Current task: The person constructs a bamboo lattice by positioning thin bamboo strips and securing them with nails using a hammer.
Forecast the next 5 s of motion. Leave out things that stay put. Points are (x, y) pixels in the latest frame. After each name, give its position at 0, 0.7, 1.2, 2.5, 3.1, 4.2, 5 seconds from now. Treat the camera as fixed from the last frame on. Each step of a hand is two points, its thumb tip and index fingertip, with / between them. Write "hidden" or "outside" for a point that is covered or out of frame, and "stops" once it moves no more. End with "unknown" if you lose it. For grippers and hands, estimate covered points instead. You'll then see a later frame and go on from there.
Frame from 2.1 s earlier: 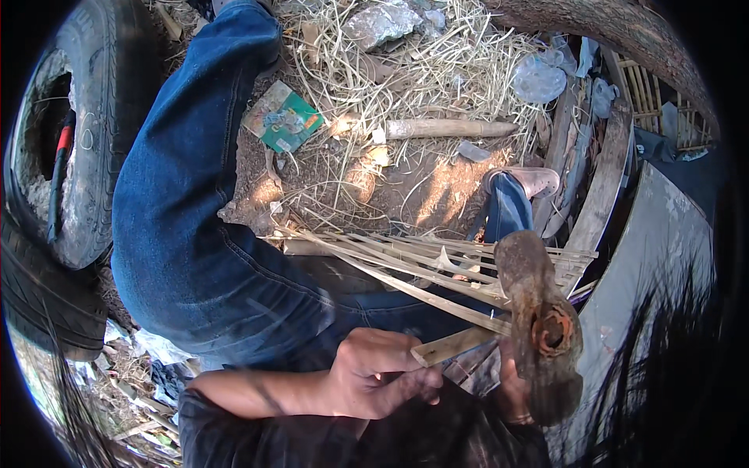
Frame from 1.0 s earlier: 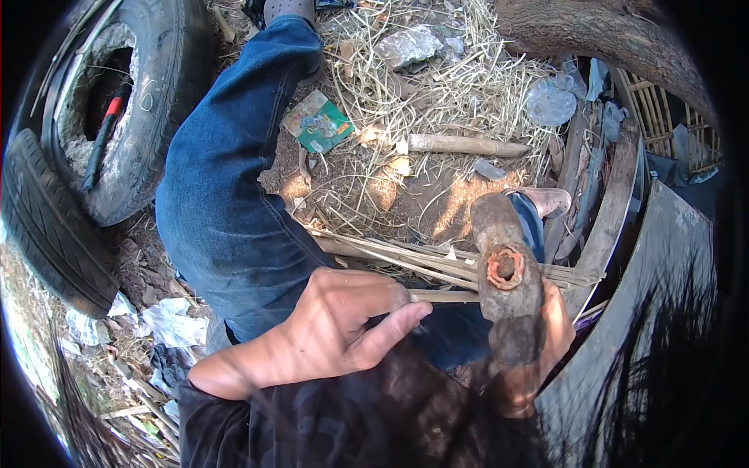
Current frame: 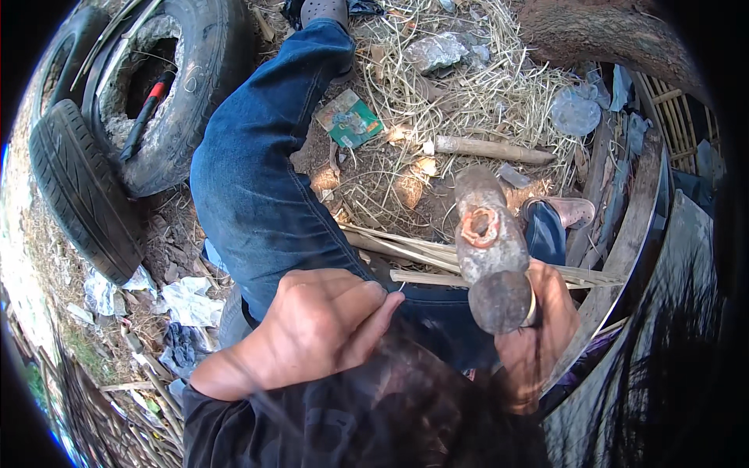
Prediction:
hammer with pale handle: (497, 267) (500, 241) (496, 230) (504, 93) (471, 34) (465, 49) (477, 61)
bamboo slat lattice panel: (439, 257) (456, 247) (456, 243) (477, 188) (462, 151) (444, 152) (446, 163)
small metal nail: (401, 287) (410, 271) (416, 256) hidden hidden hidden hidden
left hand: (400, 295)/(373, 307) (407, 289)/(392, 307) (415, 263)/(414, 276) (408, 184)/(410, 129) (414, 103)/(413, 111) (386, 113)/(384, 121) (395, 118)/(394, 127)
right hand: (500, 289)/(526, 273) (499, 275)/(525, 262) (503, 271)/(527, 258) (520, 143)/(534, 129) (470, 53)/(478, 49) (462, 67)/(468, 64) (468, 81)/(478, 72)

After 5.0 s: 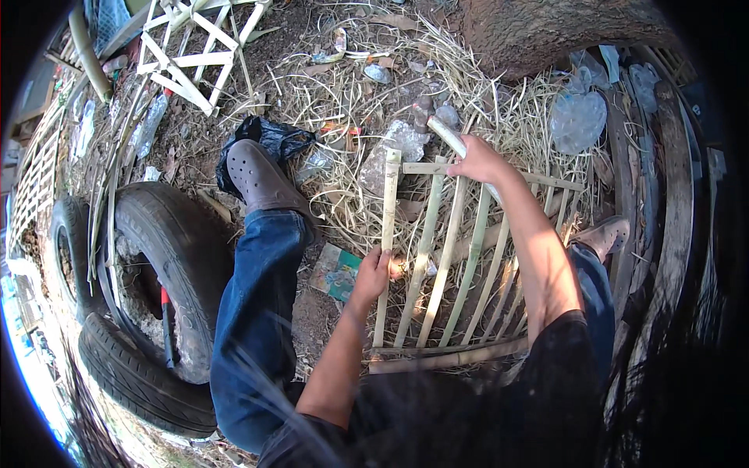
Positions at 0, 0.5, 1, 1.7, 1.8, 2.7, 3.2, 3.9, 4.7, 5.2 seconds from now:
hammer with pale handle: (448, 137) (447, 136) (442, 139) (540, 318) (537, 329) (486, 356) (468, 379) (461, 371) (459, 361) (460, 359)
left hand: (389, 250)/(393, 257) (394, 252)/(397, 261) (395, 252)/(397, 253) (396, 250)/(382, 245) (397, 247)/(384, 235) (287, 304)/(281, 297) (269, 293)/(267, 294) (225, 369)/(237, 371) (391, 273)/(369, 260) (389, 271)/(377, 257)
right hand: (448, 173)/(456, 146) (446, 169)/(454, 144) (445, 166)/(456, 150) (530, 346)/(540, 330) (530, 351)/(539, 338) (475, 377)/(481, 374) (455, 395)/(460, 390) (448, 386)/(454, 380) (445, 381)/(452, 376) (446, 378)/(452, 373)

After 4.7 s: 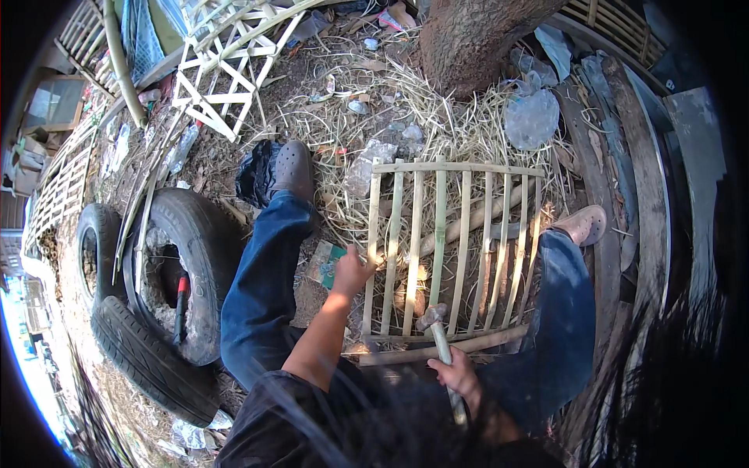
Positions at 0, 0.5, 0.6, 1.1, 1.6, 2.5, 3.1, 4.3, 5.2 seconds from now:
hammer with pale handle: (441, 343) (442, 341) (444, 341) (441, 342) (442, 342) (438, 341) (453, 322) (456, 283) (434, 278)
small metal nail: hidden hidden hidden hidden hidden hidden hidden (416, 264) (374, 169)
left hand: (376, 267)/(357, 256) (376, 267)/(366, 255) (378, 267)/(369, 255) (371, 265)/(364, 256) (374, 265)/(365, 256) (374, 247)/(370, 249) (416, 351)/(408, 342) (416, 269)/(415, 264) (375, 172)/(373, 167)
right hand: (429, 362)/(437, 359) (430, 360)/(437, 357) (431, 359)/(439, 357) (429, 360)/(438, 361) (429, 361)/(437, 360) (426, 358)/(435, 360) (427, 344)/(436, 340) (430, 286)/(438, 289) (415, 303)/(422, 285)

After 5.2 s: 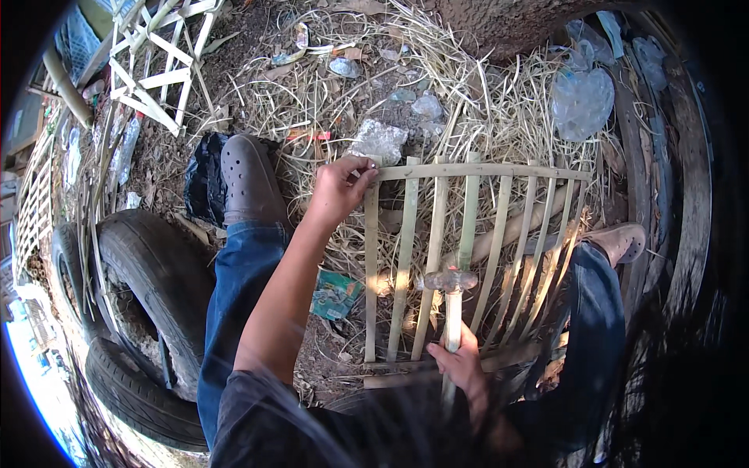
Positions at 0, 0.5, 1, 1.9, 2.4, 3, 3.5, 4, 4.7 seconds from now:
hammer with pale handle: (453, 314) (462, 307) (430, 228) (419, 217) (410, 212) (406, 214) (409, 212) (413, 208) (430, 210)
right hand: (429, 347)/(437, 320) (438, 337)/(446, 319) (411, 254)/(420, 253) (402, 242)/(407, 233) (402, 235)/(410, 233) (396, 241)/(406, 236) (404, 235)/(415, 233) (408, 234)/(414, 228) (419, 240)/(425, 243)

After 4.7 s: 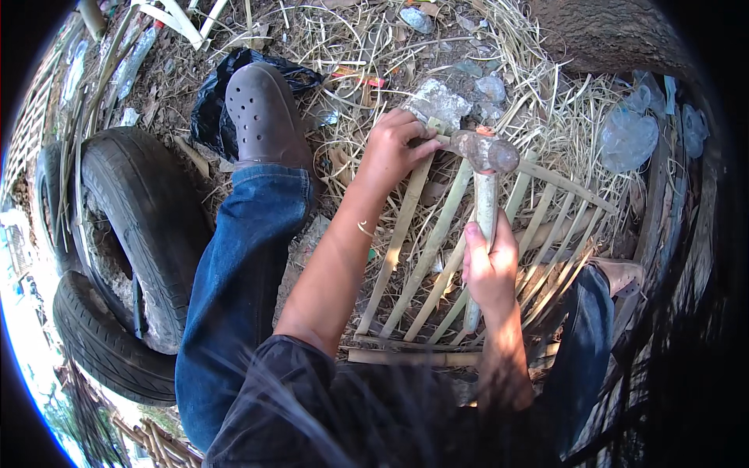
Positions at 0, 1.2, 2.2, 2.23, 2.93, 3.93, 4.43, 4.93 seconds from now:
hammer with pale handle: (486, 197) (482, 196) (499, 134) (497, 133) (489, 125) (480, 121) stops
bamboo slat lattice panel: (476, 243) (473, 249) (489, 249) stops
left hand: (433, 146)/(428, 134) (439, 143)/(428, 132) (429, 174)/(407, 185) (426, 172)/(410, 186) (414, 167)/(405, 158) (430, 143)/(423, 136) (431, 139)/(421, 133) (435, 144)/(432, 123)
right hand: (468, 225)/(470, 229) (464, 218)/(467, 218) (495, 157)/(505, 146) (493, 158)/(503, 146) (486, 152)/(491, 134) (479, 151)/(485, 132) stops

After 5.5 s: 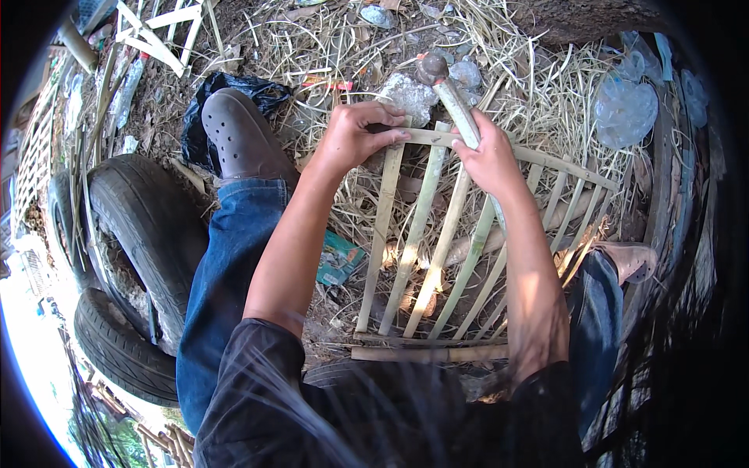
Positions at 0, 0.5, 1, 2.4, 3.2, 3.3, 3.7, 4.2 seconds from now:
hammer with pale handle: (454, 108) (457, 111) (455, 110) (462, 195) (452, 172) (458, 184) (449, 162) (465, 179)
left hand: (402, 135)/(400, 120) (402, 166)/(381, 170) (438, 183)/(407, 166) (458, 149)/(457, 143) (450, 131)/(448, 154) (448, 134)/(445, 148) (457, 137)/(456, 147) (450, 143)/(457, 140)
right hand: (458, 139)/(462, 120) (460, 142)/(465, 122) (456, 141)/(465, 123) (453, 217)/(465, 214) (449, 198)/(460, 191) (445, 201)/(456, 191) (447, 191)/(459, 181) (457, 206)/(466, 195)

